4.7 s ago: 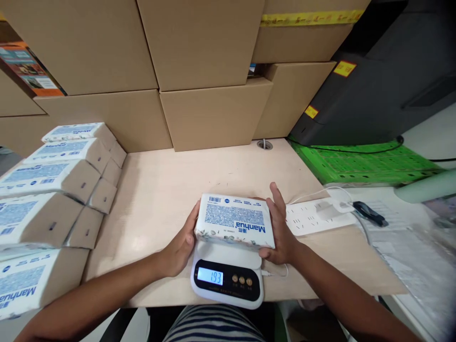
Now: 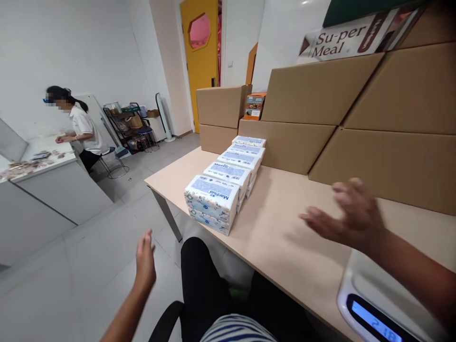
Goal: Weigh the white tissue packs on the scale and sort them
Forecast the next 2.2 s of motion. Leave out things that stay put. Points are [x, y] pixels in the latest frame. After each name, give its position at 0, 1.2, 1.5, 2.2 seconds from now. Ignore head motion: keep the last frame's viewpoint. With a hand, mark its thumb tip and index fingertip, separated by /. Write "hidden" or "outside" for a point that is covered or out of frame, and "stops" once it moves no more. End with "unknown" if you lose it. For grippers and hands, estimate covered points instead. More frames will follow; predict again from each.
white digital scale: [388, 306] [364, 259] [370, 259] [374, 262]
left hand: [148, 227]/[154, 223] [363, 234]/[356, 213] [359, 229]/[347, 202] [358, 232]/[351, 205]
right hand: [294, 213]/[302, 209] outside/[451, 232] [427, 247]/[396, 251] [435, 246]/[401, 246]

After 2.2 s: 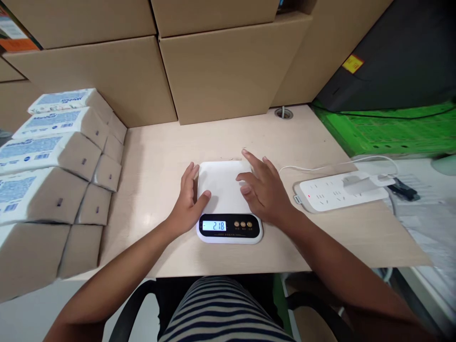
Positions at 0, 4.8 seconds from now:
white digital scale: [228, 203] [223, 213]
right hand: [241, 185]/[234, 184] [260, 217]/[286, 153]

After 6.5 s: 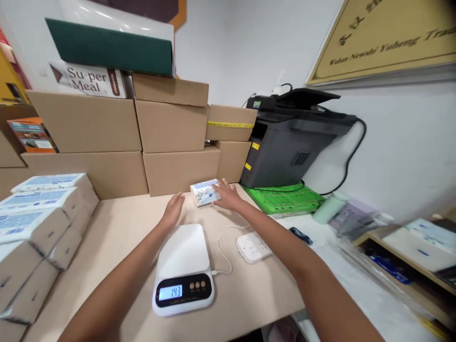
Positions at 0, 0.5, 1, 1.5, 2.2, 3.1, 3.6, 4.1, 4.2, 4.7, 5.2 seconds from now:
white Manhua tissue pack: [206, 193] [203, 191] [183, 196] [209, 198] [212, 194] stops
white Manhua tissue pack: [14, 332] [14, 332] [14, 332] [14, 332] [14, 332] outside [176, 252] [179, 220] [173, 202] stops
left hand: [183, 196]/[185, 193] [162, 208]/[165, 206] [163, 209]/[166, 206] [183, 221]/[176, 201] unknown
right hand: [214, 202]/[213, 186] [200, 205]/[207, 185] [197, 197]/[204, 185] [178, 185]/[190, 177] outside/[102, 287] outside [215, 289]/[206, 235] [205, 232]/[196, 215] [195, 247]/[187, 229] unknown

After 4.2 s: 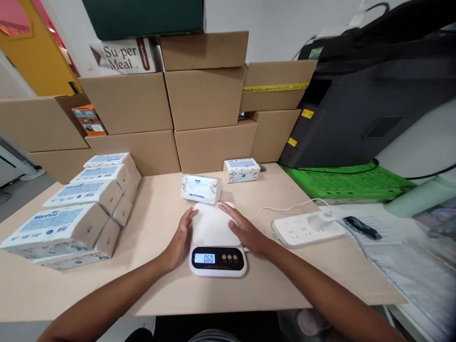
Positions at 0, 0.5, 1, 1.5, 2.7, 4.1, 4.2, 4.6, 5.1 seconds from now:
white Manhua tissue pack: [200, 189] [200, 189] [200, 189] [200, 178] [218, 214] [224, 215] stops
left hand: [179, 223]/[192, 208] [172, 207]/[178, 202] [174, 208]/[178, 203] [190, 168]/[190, 173] [190, 233]/[204, 208] unknown

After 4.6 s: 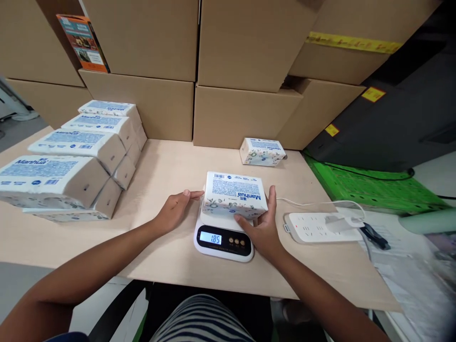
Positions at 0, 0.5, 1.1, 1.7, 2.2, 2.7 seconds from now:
left hand: [192, 192]/[204, 195] [192, 192]/[207, 195] [194, 193]/[207, 196] [196, 194]/[208, 199] [183, 188]/[195, 173] unknown
right hand: [235, 214]/[273, 186] [233, 215]/[268, 185] [233, 215]/[267, 184] [234, 216]/[265, 185] [279, 203]/[275, 181] [285, 201]/[250, 178]

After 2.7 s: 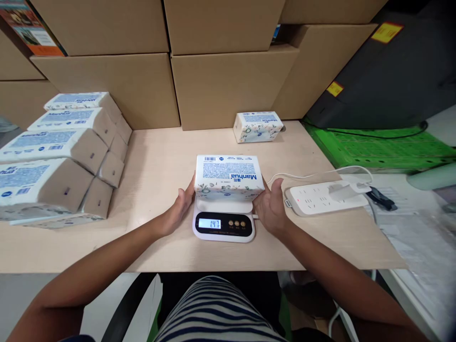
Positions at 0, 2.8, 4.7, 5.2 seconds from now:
white Manhua tissue pack: [228, 178] [249, 110] [263, 105] [263, 105]
white Manhua tissue pack: [37, 188] [37, 188] [232, 187] [223, 180]
right hand: [280, 177]/[243, 158] [259, 115]/[259, 98] [247, 200]/[254, 156] [231, 203]/[250, 160]

